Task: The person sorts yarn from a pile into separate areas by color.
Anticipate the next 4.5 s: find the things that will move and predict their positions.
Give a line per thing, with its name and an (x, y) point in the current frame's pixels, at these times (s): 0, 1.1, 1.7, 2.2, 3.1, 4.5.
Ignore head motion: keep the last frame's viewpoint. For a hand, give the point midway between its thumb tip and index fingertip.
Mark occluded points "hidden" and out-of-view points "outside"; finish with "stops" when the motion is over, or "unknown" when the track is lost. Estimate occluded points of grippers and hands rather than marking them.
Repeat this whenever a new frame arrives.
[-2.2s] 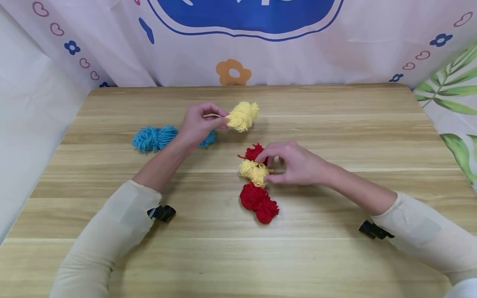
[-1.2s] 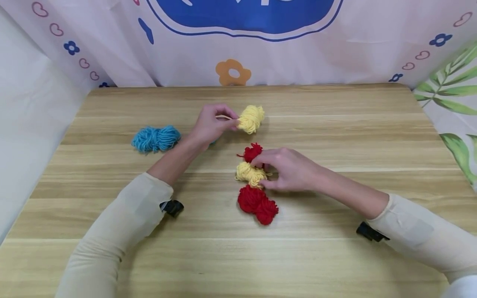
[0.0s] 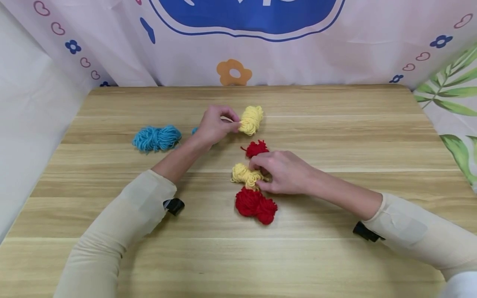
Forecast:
small yellow yarn bundle: (247, 175) (249, 173) (252, 167) (256, 157) (261, 143) (270, 121)
left hand: (233, 124) (234, 127) (234, 127) (231, 128) (227, 131) (229, 143)
right hand: (249, 178) (254, 173) (260, 168) (264, 158) (268, 144) (276, 124)

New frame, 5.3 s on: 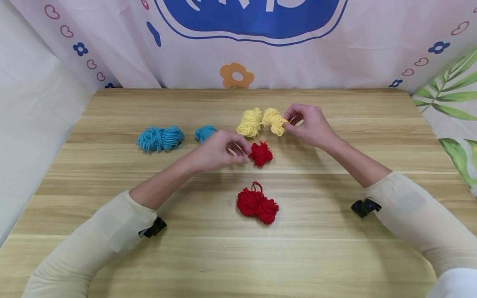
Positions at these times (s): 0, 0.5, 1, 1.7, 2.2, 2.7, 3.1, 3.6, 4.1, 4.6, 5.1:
left hand: (242, 159) (250, 170) (255, 178) (257, 191) (258, 175) (254, 155) (256, 154) (261, 178) (259, 199) (257, 205) (256, 204)

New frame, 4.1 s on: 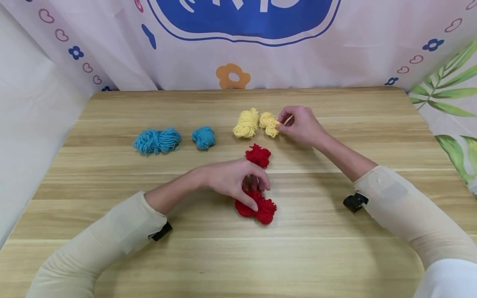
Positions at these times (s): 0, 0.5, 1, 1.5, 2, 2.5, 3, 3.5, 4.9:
large red yarn bundle: (256, 207) (257, 206) (258, 205) (258, 203) (262, 201) (263, 198) (263, 195) (261, 190) (247, 172)
left hand: (256, 199) (254, 205) (254, 204) (254, 202) (258, 199) (258, 196) (257, 193) (255, 189) (241, 168)
right hand: (272, 127) (271, 128) (274, 128) (279, 130) (281, 135) (278, 139) (274, 143) (267, 149) (257, 156)

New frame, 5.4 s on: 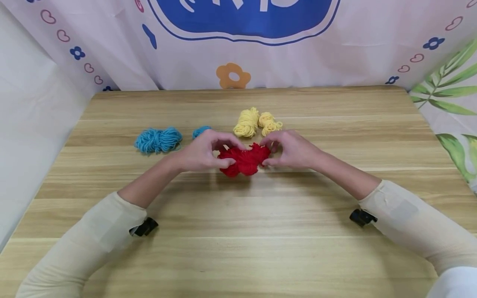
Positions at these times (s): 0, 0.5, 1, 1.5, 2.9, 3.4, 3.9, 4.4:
large red yarn bundle: (239, 161) (232, 147) (225, 130) (222, 122) (226, 125) (231, 132) (238, 136) (246, 140)
small red yarn ball: (260, 153) (258, 154) (257, 154) (258, 154) (262, 154) (270, 148) (277, 143) (285, 138)
left hand: (234, 157) (225, 141) (216, 125) (212, 118) (217, 121) (221, 127) (228, 131) (237, 135)
right hand: (255, 156) (255, 157) (255, 156) (253, 156) (262, 156) (270, 150) (278, 144) (286, 140)

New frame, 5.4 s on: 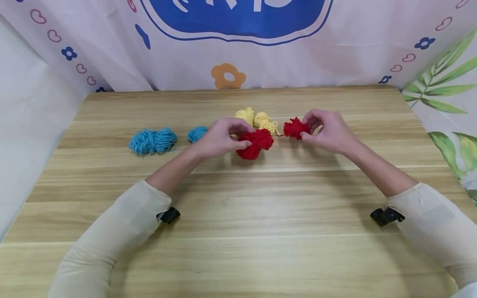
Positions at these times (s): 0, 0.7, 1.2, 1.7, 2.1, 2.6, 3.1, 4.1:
large red yarn bundle: (255, 143) (266, 144) (273, 146) (276, 146) (282, 143) (291, 139) (302, 137) (313, 135)
small red yarn ball: (296, 128) (309, 123) (320, 121) (325, 121) stops
left hand: (246, 140) (256, 141) (263, 143) (266, 144) (272, 139) (282, 137) (292, 136) (301, 136)
right hand: (296, 131) (310, 125) (319, 123) (324, 123) (323, 123) (326, 118) stops

